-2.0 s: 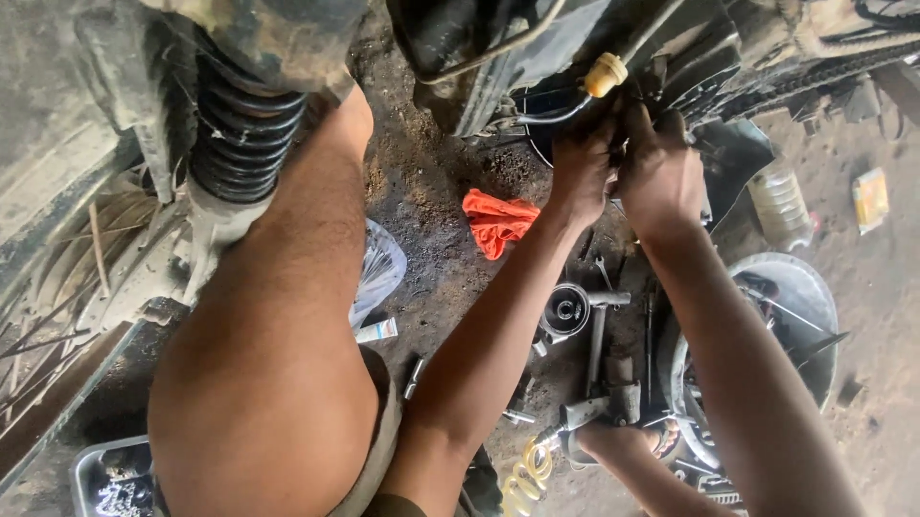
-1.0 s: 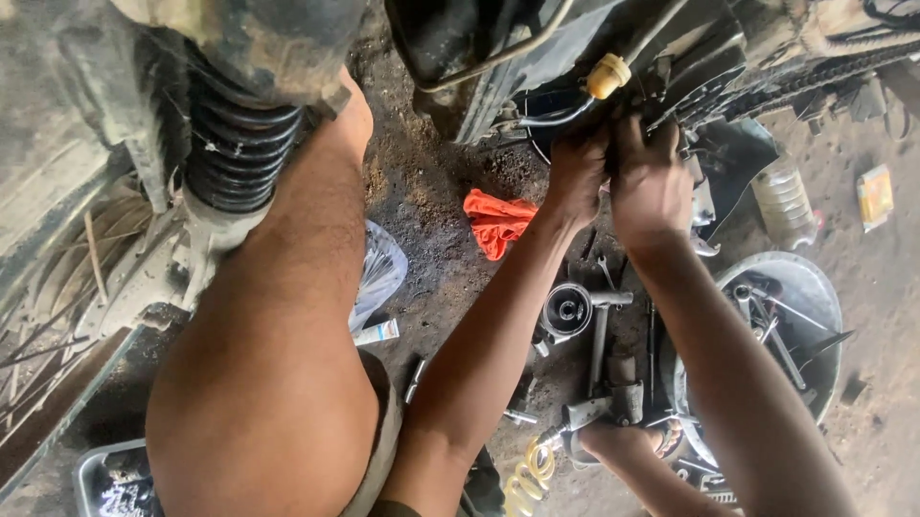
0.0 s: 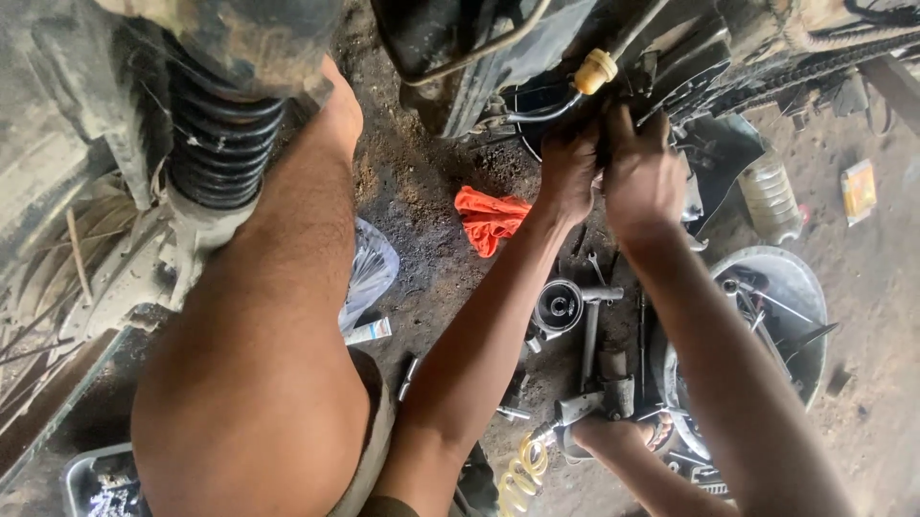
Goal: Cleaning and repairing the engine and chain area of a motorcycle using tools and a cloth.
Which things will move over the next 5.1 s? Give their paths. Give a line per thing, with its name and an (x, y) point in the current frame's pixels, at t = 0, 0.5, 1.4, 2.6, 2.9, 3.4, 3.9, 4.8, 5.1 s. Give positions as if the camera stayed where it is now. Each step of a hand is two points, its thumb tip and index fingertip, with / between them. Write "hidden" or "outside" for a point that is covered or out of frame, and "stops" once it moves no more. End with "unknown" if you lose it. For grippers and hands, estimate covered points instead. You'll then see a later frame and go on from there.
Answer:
thin metal scraper blade: hidden (592, 122) (592, 137) (581, 163) (600, 131) (609, 141) hidden hidden hidden
left hand: (615, 111)/(615, 101) (613, 139)/(615, 128) (505, 175)/(509, 178) (512, 160)/(502, 157) (555, 155)/(557, 163) (610, 113)/(598, 128) (608, 100)/(581, 97) (599, 96)/(574, 100) (596, 101)/(578, 87)
right hand: (638, 149)/(612, 112) (633, 141)/(625, 103) (595, 165)/(592, 150) (586, 180)/(582, 188) (603, 152)/(616, 157) (602, 142)/(609, 153) (579, 124)/(584, 143) (561, 118)/(564, 155) (551, 115)/(554, 156)

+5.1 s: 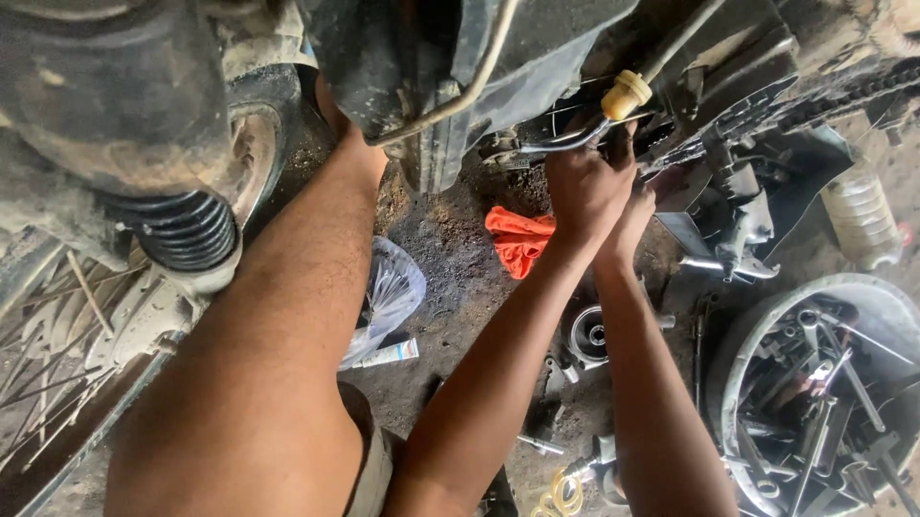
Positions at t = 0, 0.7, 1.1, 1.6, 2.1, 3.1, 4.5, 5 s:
thin metal scraper blade: hidden hidden hidden (612, 183) (633, 144) (638, 135) (633, 145) (640, 134)
left hand: (631, 123)/(610, 108) (635, 134)/(605, 120) (615, 160)/(603, 138) (598, 181)/(589, 145) (629, 156)/(622, 144) (623, 149)/(605, 147) (628, 156)/(612, 160) (639, 140)/(627, 142)
right hand: (577, 141)/(581, 185) (577, 145)/(587, 203) (618, 139)/(646, 209) (620, 207)/(624, 274) (622, 179)/(604, 212) (628, 181)/(629, 157) (654, 170)/(632, 178) (633, 152)/(633, 204)

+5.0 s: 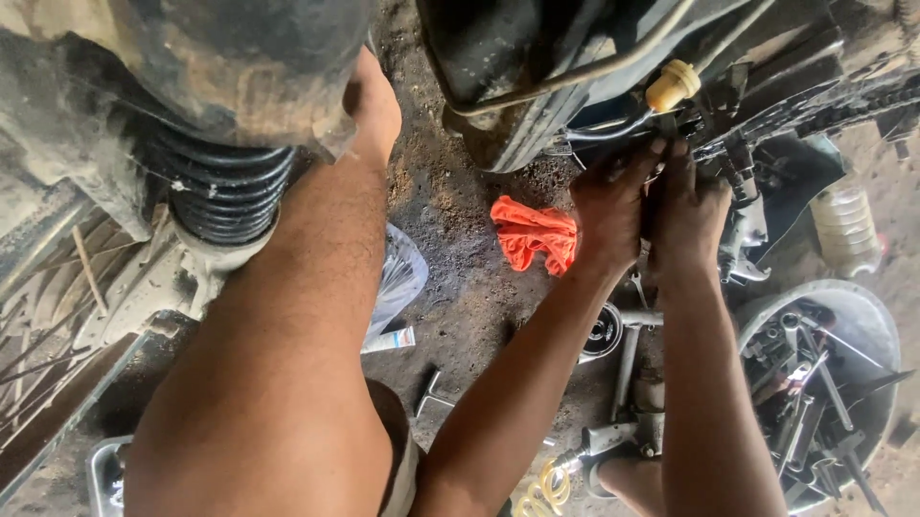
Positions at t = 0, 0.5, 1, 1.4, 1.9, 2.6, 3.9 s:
left hand: (677, 134)/(660, 136) (671, 136)/(656, 134) (681, 133)/(664, 132) (657, 155)/(642, 159) (599, 151)/(591, 137) (618, 149)/(614, 142) (589, 135)/(587, 145)
right hand: (663, 147)/(655, 200) (670, 144)/(654, 191) (675, 139)/(653, 181) (659, 180)/(636, 212) (602, 243)/(592, 264) (589, 256)/(585, 278) (585, 262)/(584, 278)

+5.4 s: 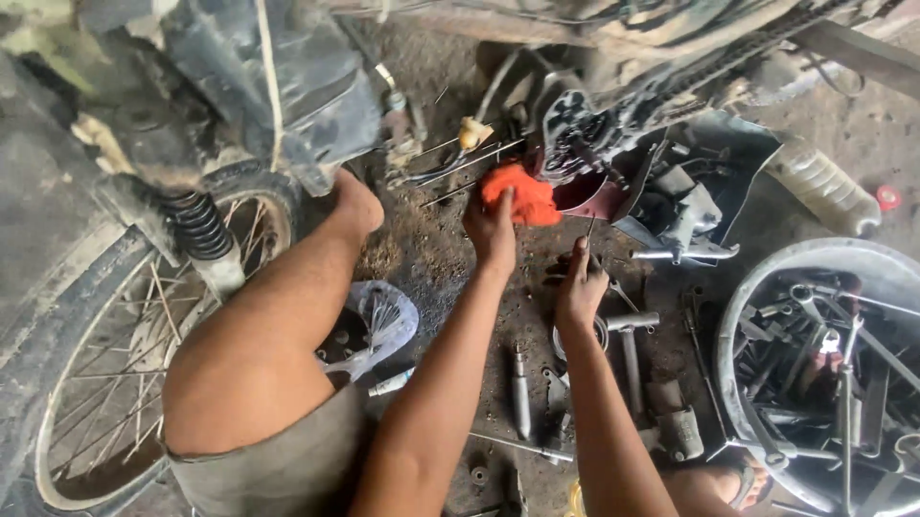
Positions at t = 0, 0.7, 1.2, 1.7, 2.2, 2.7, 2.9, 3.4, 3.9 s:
orange cloth rag: (522, 194) (493, 230) (519, 203) (501, 198) (511, 184) (507, 192) (503, 191) (538, 302) (493, 203)
thin metal scraper blade: (589, 234) (590, 249) (592, 257) (589, 262) (569, 270) (565, 270) (566, 271) (567, 269) (561, 253)
left hand: (521, 187)/(503, 180) (500, 236)/(483, 207) (514, 214)/(508, 173) (499, 184)/(475, 177) (512, 177)/(509, 163) (508, 181)/(506, 178) (516, 175)/(503, 168) (548, 298)/(547, 272) (490, 186)/(476, 178)
right hand: (581, 238)/(556, 262) (581, 257)/(565, 281) (590, 265)/(578, 285) (580, 271)/(570, 292) (559, 278)/(553, 300) (555, 278)/(551, 296) (559, 278)/(555, 299) (534, 275)/(546, 292) (536, 258)/(534, 267)

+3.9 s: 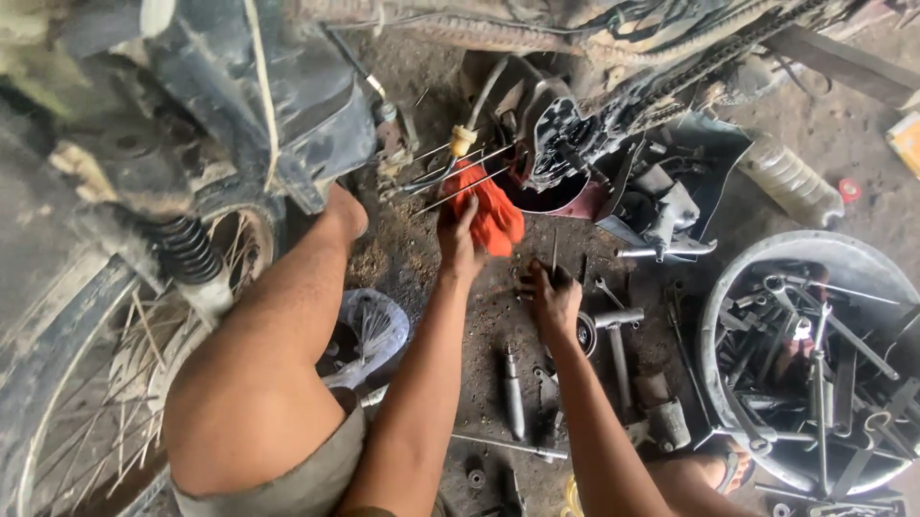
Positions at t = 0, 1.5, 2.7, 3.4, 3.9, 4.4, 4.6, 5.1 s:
orange cloth rag: (486, 208) (436, 246) (403, 204) (489, 206) (451, 346) (518, 336) (537, 334) (525, 266)
thin metal scraper blade: (553, 254) (612, 275) (558, 268) (547, 289) hidden hidden hidden hidden
left hand: (482, 190)/(466, 183) (397, 219)/(403, 216) (357, 177)/(371, 179) (520, 179)/(514, 159) (489, 295)/(467, 295) (503, 336)/(487, 318) (531, 315)/(517, 310) (518, 225)/(515, 223)
right hand: (530, 261)/(527, 269) (585, 280)/(581, 291) (533, 274)/(530, 292) (528, 305)/(532, 318) (519, 302)/(526, 310) (547, 292)/(539, 314) (550, 301)/(538, 306) (531, 292)/(520, 294)

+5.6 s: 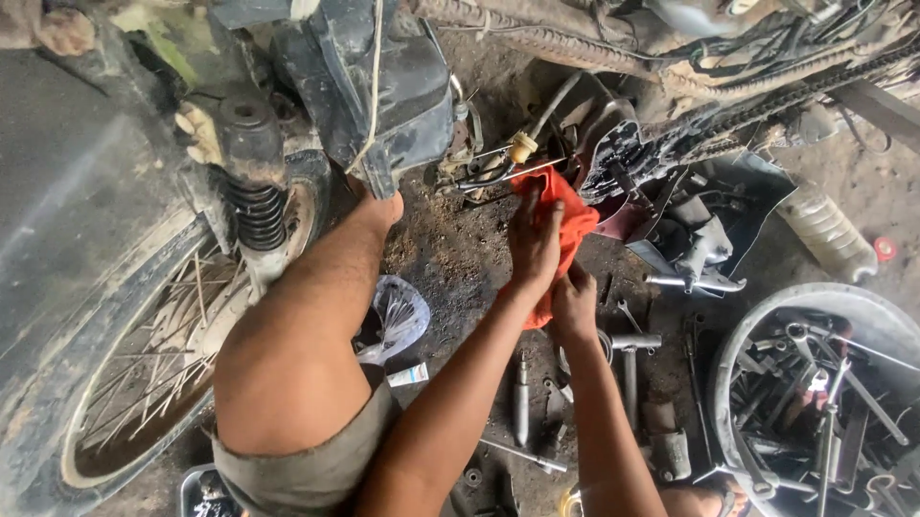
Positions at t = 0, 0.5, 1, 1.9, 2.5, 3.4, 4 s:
orange cloth rag: (563, 230) (564, 227) (554, 216) (528, 252) (514, 211) (524, 218) (534, 196)
left hand: (567, 201)/(544, 188) (570, 198)/(555, 157) (554, 223)/(561, 196) (527, 219)/(514, 185) (533, 171)/(530, 157) (529, 183)/(530, 195) (542, 211)/(549, 185)
right hand: (554, 267)/(542, 273) (540, 260)/(533, 259) (535, 267)/(528, 274) (521, 279)/(521, 272) (499, 233)/(501, 234) (516, 244)/(514, 249) (527, 271)/(525, 283)

